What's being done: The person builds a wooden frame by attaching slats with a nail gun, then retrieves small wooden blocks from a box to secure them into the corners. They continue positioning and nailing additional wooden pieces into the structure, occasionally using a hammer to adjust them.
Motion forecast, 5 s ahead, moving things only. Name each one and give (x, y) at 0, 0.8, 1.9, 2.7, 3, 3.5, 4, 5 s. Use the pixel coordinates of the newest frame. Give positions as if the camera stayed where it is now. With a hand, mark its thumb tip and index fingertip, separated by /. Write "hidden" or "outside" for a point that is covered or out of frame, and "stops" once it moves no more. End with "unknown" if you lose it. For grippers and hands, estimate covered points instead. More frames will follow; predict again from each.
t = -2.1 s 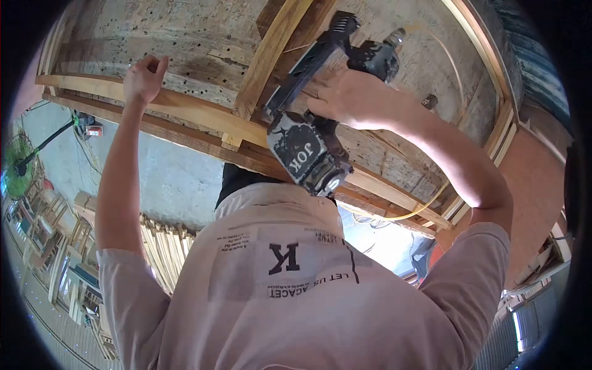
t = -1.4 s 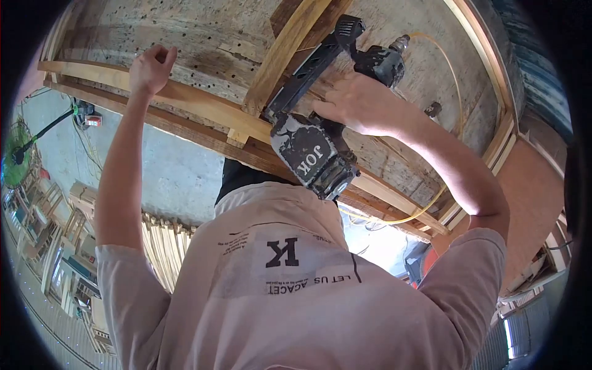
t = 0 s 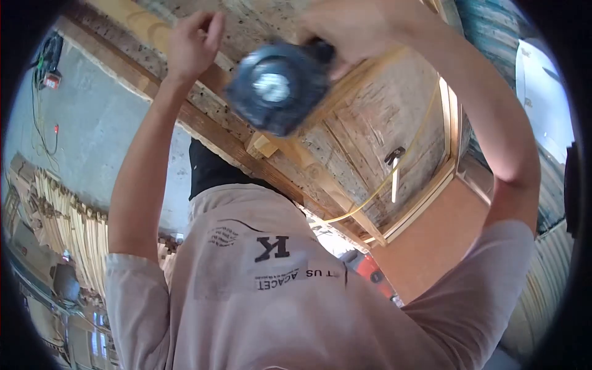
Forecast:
black pneumatic nail gun: hidden (289, 90) (295, 68) (281, 84) (284, 82) (389, 158) (295, 270) (282, 274)
left hand: (226, 17)/(219, 20) (232, 15)/(216, 20) (231, 15)/(216, 24) (231, 17)/(216, 20) (232, 18)/(217, 23) (244, 27)/(224, 34) (313, 123)/(284, 119) (287, 260)/(282, 265)

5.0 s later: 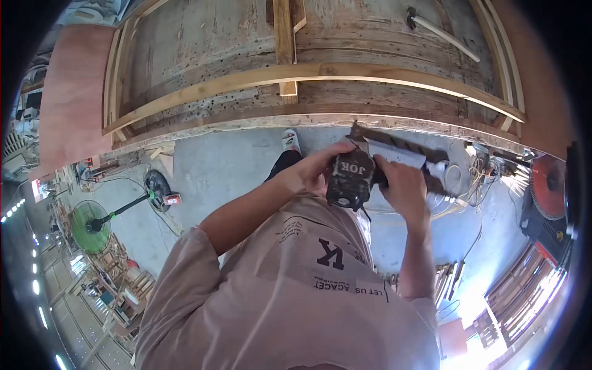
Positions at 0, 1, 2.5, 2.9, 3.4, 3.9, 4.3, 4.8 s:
black pneumatic nail gun: (375, 174) (300, 201) (280, 140) (281, 140) (282, 145) (275, 146) (271, 140) (276, 148)
left hand: (347, 141)/(364, 161) (288, 69)/(268, 72) (277, 79)/(262, 87) (277, 80)/(262, 87) (277, 81)/(262, 88) (275, 78)/(263, 81) (274, 78)/(264, 82) (272, 76)/(266, 78)
right hand: (384, 183)/(378, 159) (293, 219)/(304, 216) (268, 160)/(275, 148) (267, 160)/(276, 150) (271, 169)/(287, 153) (263, 167)/(270, 157) (257, 160)/(267, 147) (267, 169)/(276, 159)

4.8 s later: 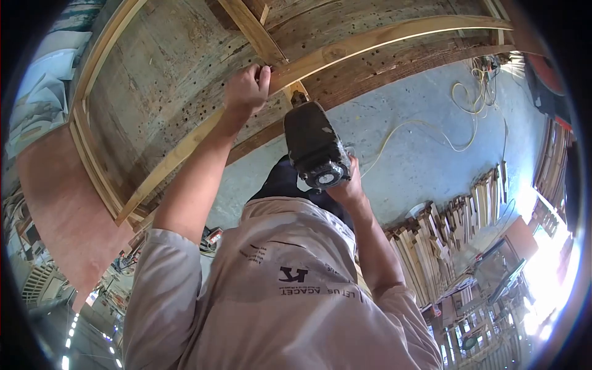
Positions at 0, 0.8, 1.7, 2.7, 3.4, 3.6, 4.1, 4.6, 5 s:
black pneumatic nail gun: (316, 143) (311, 136) (316, 132) (395, 225) (476, 175) (505, 98) outside outside outside
left hand: (268, 68)/(260, 73) (268, 69)/(261, 73) (266, 70)/(259, 75) (296, 87)/(264, 73) (294, 84)/(267, 71) (293, 86)/(267, 68) (296, 85)/(271, 73) (291, 91)/(267, 74) (290, 84)/(266, 76)
right hand: (319, 171)/(323, 156) (309, 169)/(320, 140) (314, 162)/(318, 145) (389, 238)/(395, 235) (467, 179)/(468, 177) (498, 110)/(504, 99) outside outside outside

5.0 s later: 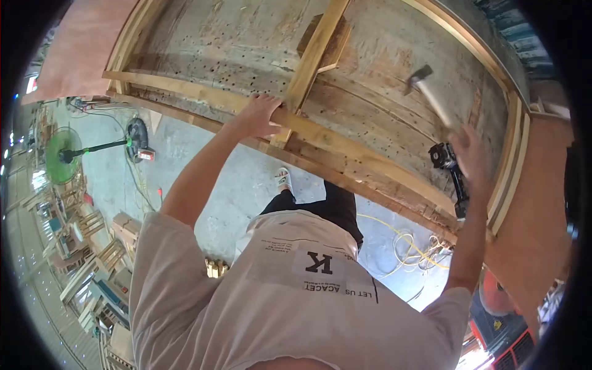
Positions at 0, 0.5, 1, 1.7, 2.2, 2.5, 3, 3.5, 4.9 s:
wooden-handled hammer: (438, 106) (304, 174) (272, 187) (258, 190) (279, 166) (278, 162) (309, 165) (386, 151) hidden
left hand: (282, 127)/(277, 107) (252, 98)/(247, 94) (252, 97)/(249, 94) (252, 98)/(249, 91) (250, 100)/(249, 91) (250, 99)/(249, 91) (251, 101)/(248, 94) (204, 235)/(248, 209) (191, 231)/(196, 233)
right hand: (451, 138)/(462, 126) (301, 193)/(312, 177) (276, 194)/(289, 183) (259, 196)/(272, 188) (277, 178)/(293, 168) (274, 178)/(290, 173) (306, 176)/(319, 167) (384, 162)/(384, 168) (187, 191)/(193, 186)

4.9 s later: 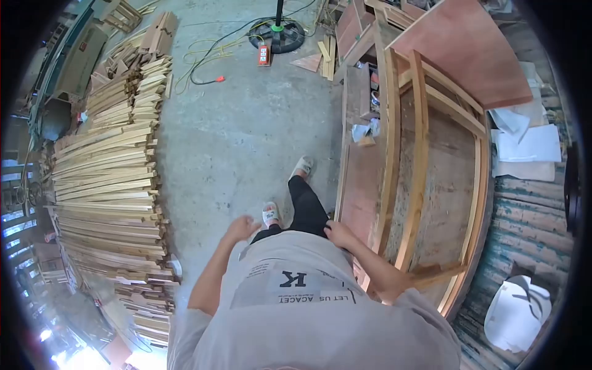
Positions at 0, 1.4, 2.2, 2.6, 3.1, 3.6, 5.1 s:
open wooden box: (352, 106) (352, 106) (347, 101) (335, 104) (327, 111) stops
bunch of long angled wooden blocks: hidden hidden hidden hidden (324, 66) (338, 98) (300, 67)
left hand: (260, 224)/(251, 221) (307, 48)/(305, 51) (291, 51)/(292, 54) (302, 53)/(304, 56) (309, 53)/(311, 56) (286, 49)/(290, 52) (298, 67)/(306, 74)
right hand: (326, 230)/(328, 229) (310, 104)/(311, 108) (340, 105)/(350, 108) (318, 104)/(320, 106) (305, 112)/(307, 115) (342, 117)/(354, 121) (336, 110)/(340, 110)

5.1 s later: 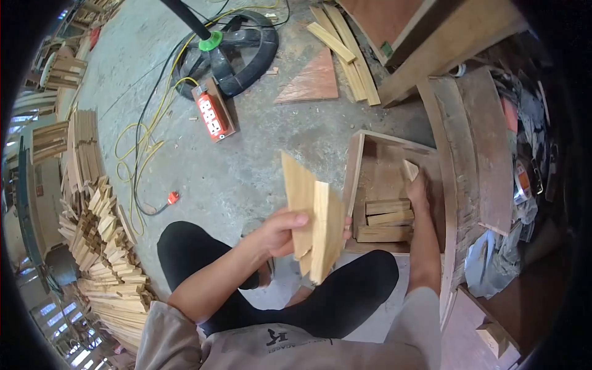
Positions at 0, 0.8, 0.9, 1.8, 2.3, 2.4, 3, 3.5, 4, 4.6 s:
bunch of long angled wooden blocks: (312, 217) (134, 159) hidden hidden hidden hidden hidden hidden hidden hidden
bunch of short wooden blocks: (411, 171) (348, 197) (342, 217) hidden hidden hidden hidden outside outside outside
left hand: (304, 217)/(341, 203) (319, 176)/(343, 180) (292, 184)/(336, 192) (56, 312)/(70, 309) unknown
right hand: (411, 179)/(417, 173) (321, 231)/(363, 185) (324, 245)/(353, 200) unknown

